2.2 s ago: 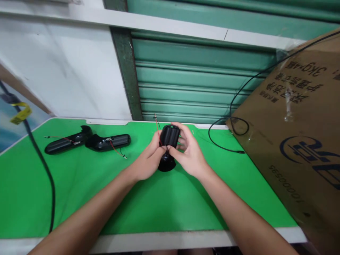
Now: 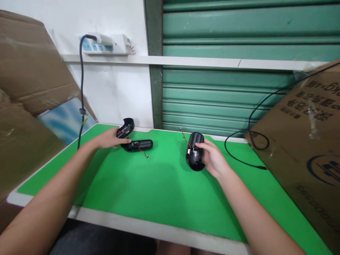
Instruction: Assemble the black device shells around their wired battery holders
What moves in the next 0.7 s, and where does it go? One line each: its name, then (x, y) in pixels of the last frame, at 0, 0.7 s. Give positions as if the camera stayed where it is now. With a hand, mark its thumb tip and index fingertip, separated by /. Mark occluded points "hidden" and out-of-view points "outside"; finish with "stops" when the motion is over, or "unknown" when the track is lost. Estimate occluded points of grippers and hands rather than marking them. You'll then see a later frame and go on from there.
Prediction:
black device shell with wired battery holder: (195, 151) (194, 174)
black device shell with wired battery holder: (125, 130) (172, 134)
black device shell with wired battery holder: (138, 145) (173, 155)
left hand: (132, 142)/(125, 135) (170, 147)/(169, 139)
right hand: (194, 144)/(194, 140) (184, 162)/(183, 163)

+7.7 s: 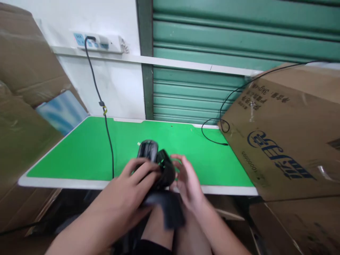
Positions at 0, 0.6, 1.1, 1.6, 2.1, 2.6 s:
black device shell with wired battery holder: hidden (174, 130) (185, 127) stops
black device shell with wired battery holder: hidden (166, 145) (162, 137) (160, 141) stops
black device shell with wired battery holder: hidden (155, 127) (150, 130) (150, 131) (141, 127) (141, 130)
right hand: (180, 156)/(172, 158) (175, 131)/(172, 128) (186, 125)/(184, 124) (186, 126)/(183, 122) (186, 127)/(184, 123) (186, 128)/(183, 125)

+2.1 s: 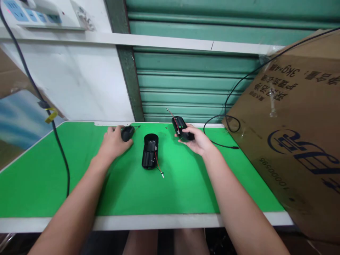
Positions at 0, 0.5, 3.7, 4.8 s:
black device shell with wired battery holder: (182, 130) (181, 130) (180, 136) (171, 135)
black device shell with wired battery holder: (127, 133) (126, 136) (118, 136) (118, 136)
left hand: (131, 138)/(123, 126) (125, 134)/(125, 137) (120, 122)/(126, 136) (154, 114)/(171, 128)
right hand: (182, 131)/(181, 125) (183, 131)/(179, 127) (186, 134)/(188, 132) (179, 127)/(180, 126)

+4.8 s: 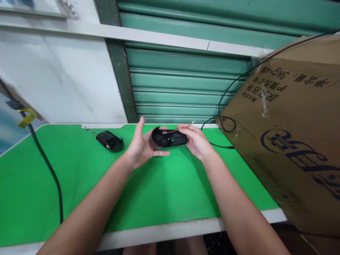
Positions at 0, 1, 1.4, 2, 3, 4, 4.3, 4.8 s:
black device shell with wired battery holder: (168, 138) (169, 151) (166, 146) (163, 144) (163, 143) (169, 146) stops
left hand: (151, 116)/(169, 130) (169, 139)/(176, 139) (166, 135)/(173, 134) (162, 133)/(168, 131) (162, 135)/(169, 133) (169, 143)/(172, 127) stops
right hand: (178, 130)/(178, 129) (171, 132)/(176, 135) (172, 135)/(168, 134) (167, 140)/(164, 128) (168, 141)/(164, 137) (169, 146)/(167, 120) (167, 146)/(166, 121) (166, 146)/(166, 122)

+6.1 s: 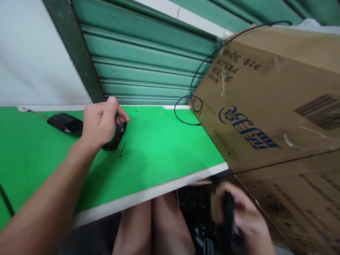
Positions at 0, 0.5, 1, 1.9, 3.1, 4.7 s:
black device shell with wired battery holder: (116, 137) (114, 132) (133, 130) (147, 134) (142, 129) (136, 124)
left hand: (116, 98)/(128, 120) (127, 124)/(114, 107) (129, 120)/(125, 122) (142, 134)/(149, 132) (140, 119)/(146, 119) (132, 115)/(139, 109)

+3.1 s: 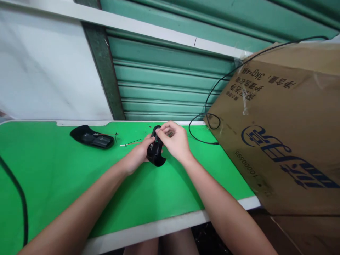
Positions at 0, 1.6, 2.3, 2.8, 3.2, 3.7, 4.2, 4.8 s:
black device shell with wired battery holder: (156, 147) (152, 141) (152, 140) (150, 139) (152, 138) (156, 141) stops
left hand: (155, 136)/(161, 135) (148, 132)/(155, 126) (148, 132)/(154, 126) (148, 132)/(154, 122) (151, 141)/(152, 121) (155, 136)/(161, 128) (153, 136)/(156, 129) (154, 136)/(156, 128)
right hand: (157, 130)/(160, 131) (155, 138)/(152, 126) (155, 137)/(150, 130) (154, 137)/(149, 134) (155, 139)/(148, 141) (161, 137)/(159, 114) (156, 137)/(156, 114) (154, 139)/(155, 116)

